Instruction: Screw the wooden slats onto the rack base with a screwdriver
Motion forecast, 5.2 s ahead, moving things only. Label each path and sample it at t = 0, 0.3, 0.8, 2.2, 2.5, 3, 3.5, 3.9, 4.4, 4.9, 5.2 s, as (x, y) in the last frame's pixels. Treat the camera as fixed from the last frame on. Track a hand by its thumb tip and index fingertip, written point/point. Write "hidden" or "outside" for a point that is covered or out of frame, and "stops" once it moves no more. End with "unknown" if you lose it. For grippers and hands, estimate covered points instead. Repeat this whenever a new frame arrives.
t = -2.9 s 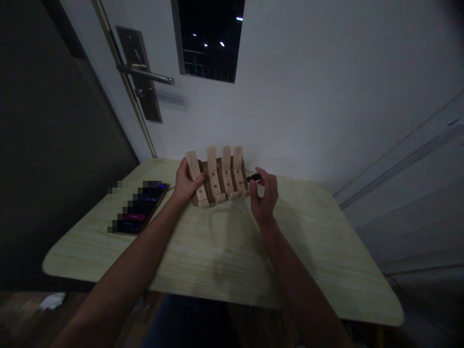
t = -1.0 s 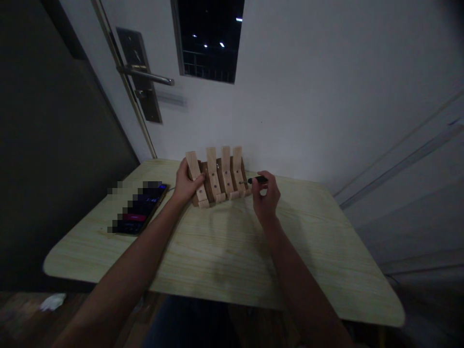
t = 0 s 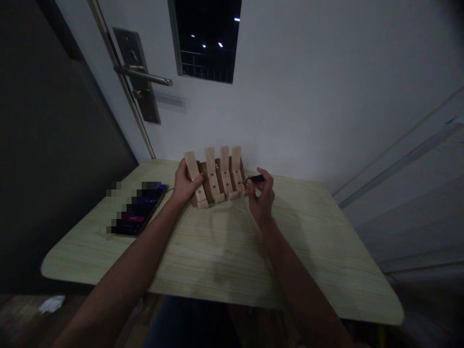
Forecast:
wooden slatted rack: (217, 178) (216, 178) (217, 178) (218, 179) (218, 178) (218, 180) (220, 189) (237, 203) stops
black-handled screwdriver: (253, 179) (253, 181) (253, 182) (255, 180) (255, 177) (254, 173) (252, 163) (243, 158) (240, 157) (232, 162) (229, 165)
left hand: (204, 176)/(197, 164) (204, 176)/(198, 164) (204, 176)/(197, 164) (205, 176)/(199, 165) (205, 176)/(199, 165) (205, 174)/(198, 167) (206, 175)/(208, 179) (198, 167)/(203, 188) (209, 171)/(222, 178) (212, 175)/(219, 183) (220, 186)/(219, 179)
right hand: (250, 183)/(257, 171) (249, 185)/(254, 175) (246, 184)/(254, 173) (251, 182)/(257, 172) (250, 182)/(256, 167) (249, 177)/(254, 163) (249, 170)/(250, 151) (241, 164)/(240, 150) (238, 156)/(235, 149) (232, 161)/(227, 153) (231, 163)/(223, 155)

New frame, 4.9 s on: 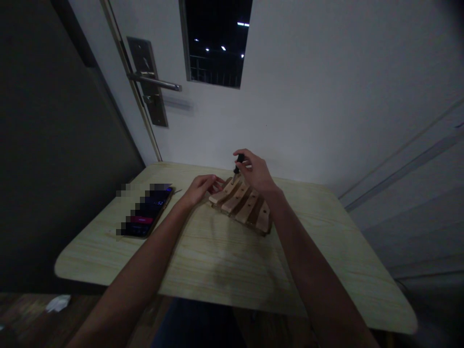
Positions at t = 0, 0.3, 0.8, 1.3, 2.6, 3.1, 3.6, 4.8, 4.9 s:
black-handled screwdriver: (239, 164) (236, 168) (229, 170) (228, 168) (230, 176) (231, 178) (231, 177) (231, 173) (231, 173)
left hand: (219, 178)/(225, 185) (226, 188)/(225, 181) (229, 196)/(229, 184) stops
right hand: (238, 164)/(234, 156) (237, 166)/(230, 158) (232, 167)/(223, 159) (227, 170)/(225, 153) (229, 168)/(232, 167) (226, 173)/(227, 166) (225, 174)/(231, 167) (224, 160)/(229, 163) (225, 161)/(227, 163)

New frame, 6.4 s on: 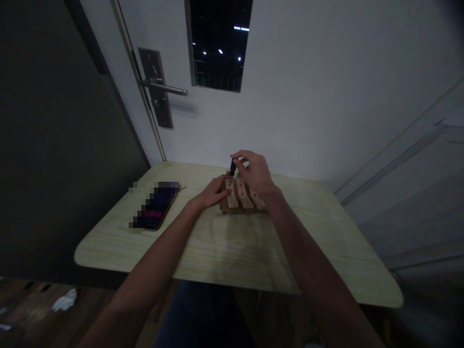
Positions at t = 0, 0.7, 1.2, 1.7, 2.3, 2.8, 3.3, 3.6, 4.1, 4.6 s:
left hand: (232, 190)/(232, 180) (232, 190)/(232, 180) (231, 188)/(232, 179) (231, 189)/(232, 180) (230, 186)/(231, 178) (233, 175)/(229, 163) (235, 169)/(235, 159) stops
right hand: (235, 160)/(230, 159) (234, 162)/(229, 157) (237, 161)/(227, 157) (231, 161)/(227, 158) (232, 162)/(228, 158) (229, 160)/(234, 161) (233, 160)/(234, 162) (244, 172)/(242, 163) (245, 177)/(241, 172) (264, 176)/(264, 165)

